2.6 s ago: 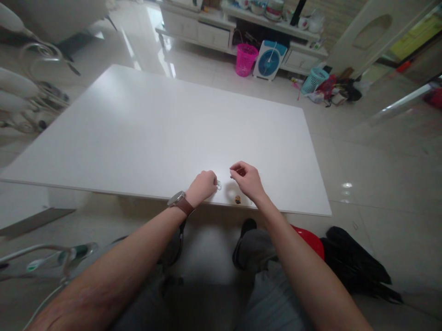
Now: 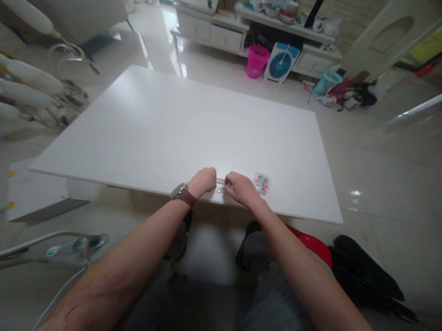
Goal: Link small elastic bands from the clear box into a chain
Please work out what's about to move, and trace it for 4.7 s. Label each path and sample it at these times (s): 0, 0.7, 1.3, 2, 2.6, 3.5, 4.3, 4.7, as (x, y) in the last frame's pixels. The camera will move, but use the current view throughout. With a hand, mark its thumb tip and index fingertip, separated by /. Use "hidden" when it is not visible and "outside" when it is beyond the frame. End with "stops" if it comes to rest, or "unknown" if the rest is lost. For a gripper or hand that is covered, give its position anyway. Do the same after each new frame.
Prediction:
left hand: (212, 186)/(214, 183) (217, 188)/(219, 188) (223, 178)/(222, 178) (224, 178)/(223, 179) (247, 182)/(246, 174) (245, 174)/(245, 174) stops
right hand: (228, 184)/(226, 186) (274, 169)/(271, 169) (266, 184)/(266, 180) (267, 184)/(265, 183) (244, 176)/(247, 177) (240, 175)/(242, 173) stops

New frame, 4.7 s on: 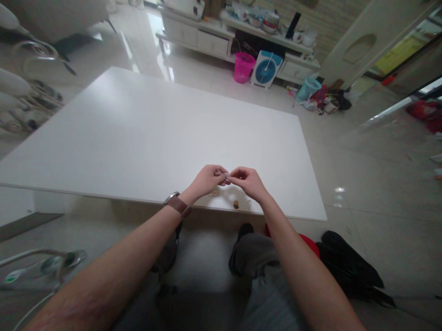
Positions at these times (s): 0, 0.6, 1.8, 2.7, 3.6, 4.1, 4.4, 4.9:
small colored band: (228, 177) (229, 176) (229, 174) (226, 175) (227, 177) (211, 187) (207, 191) (213, 194)
left hand: (231, 177)/(229, 178) (230, 177)/(230, 179) (232, 174)/(228, 178) (229, 176)/(222, 181) (230, 179)/(225, 184) (215, 188)/(207, 191) (206, 192)/(203, 195) (217, 196)/(209, 199)

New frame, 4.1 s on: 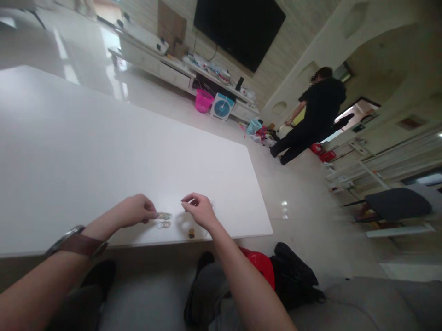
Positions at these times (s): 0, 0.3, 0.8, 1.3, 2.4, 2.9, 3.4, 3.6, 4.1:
left hand: (163, 216)/(153, 221) (152, 222)/(146, 227) (166, 225)/(154, 231) (156, 224)/(152, 224) (161, 204)/(159, 207) (162, 204)/(159, 207) (163, 202)/(159, 206) (163, 201)/(160, 205) (188, 202)/(190, 203)
right hand: (184, 204)/(182, 204) (183, 204)/(182, 204) (182, 205)/(180, 206) (181, 205)/(178, 206) (214, 210)/(212, 206) (211, 210)/(211, 209) (213, 207)/(211, 206) (216, 205)/(213, 203) (177, 205)/(185, 203)

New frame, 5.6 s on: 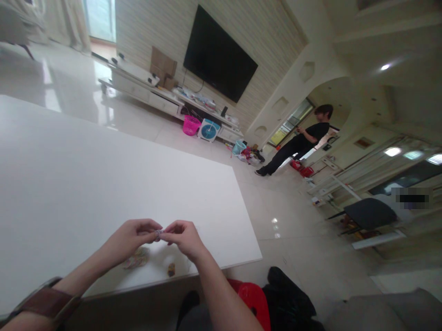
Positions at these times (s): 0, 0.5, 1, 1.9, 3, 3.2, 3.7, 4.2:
small colored band: (160, 234) (156, 236) (156, 235) (157, 238) (123, 264) (120, 266) stops
left hand: (164, 234)/(163, 235) (162, 235)/(161, 233) (158, 237)/(157, 235) (156, 242)/(158, 239) (119, 262)/(121, 261) (117, 262)/(119, 261) (111, 258)/(117, 256) (109, 254)/(115, 255)
right hand: (155, 238)/(164, 235) (157, 236)/(162, 235) (155, 239)/(158, 239) stops

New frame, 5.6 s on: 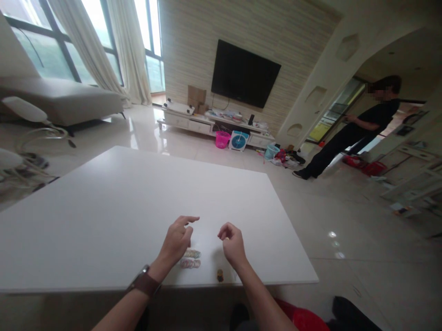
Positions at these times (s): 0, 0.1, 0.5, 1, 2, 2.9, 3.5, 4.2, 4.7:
clear box of colorful bands: hidden hidden hidden hidden (232, 246) (238, 246) (244, 242) (217, 234) (215, 237)
left hand: (190, 226)/(200, 224) (194, 225)/(199, 234) (186, 238)/(188, 240) (185, 236)/(187, 239) (187, 232)/(194, 233) (187, 232)/(194, 233) (189, 233)/(196, 235) (210, 235)/(212, 236) (206, 238)/(210, 238)
right hand: (225, 242)/(220, 237) (226, 243)/(222, 239) (226, 244)/(222, 241) (216, 242)/(210, 237) (231, 260)/(230, 231) (245, 260)/(237, 237) (249, 251)/(245, 229) (214, 246)/(216, 221) (210, 249)/(212, 225)

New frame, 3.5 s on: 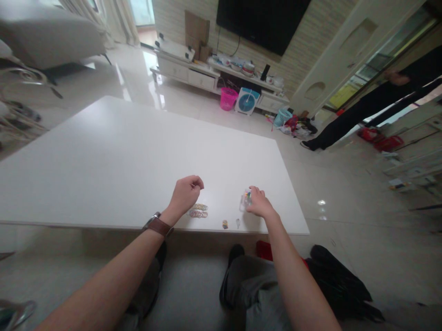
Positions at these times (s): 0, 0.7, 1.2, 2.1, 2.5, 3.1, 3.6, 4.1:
clear box of colorful bands: (247, 200) (223, 191) (221, 194) stops
left hand: (196, 188)/(203, 190) (216, 191)/(218, 193) (212, 193)/(216, 195) (211, 194)/(214, 198) stops
right hand: (251, 208)/(249, 190) (220, 201)/(222, 179) (216, 203)/(218, 183) stops

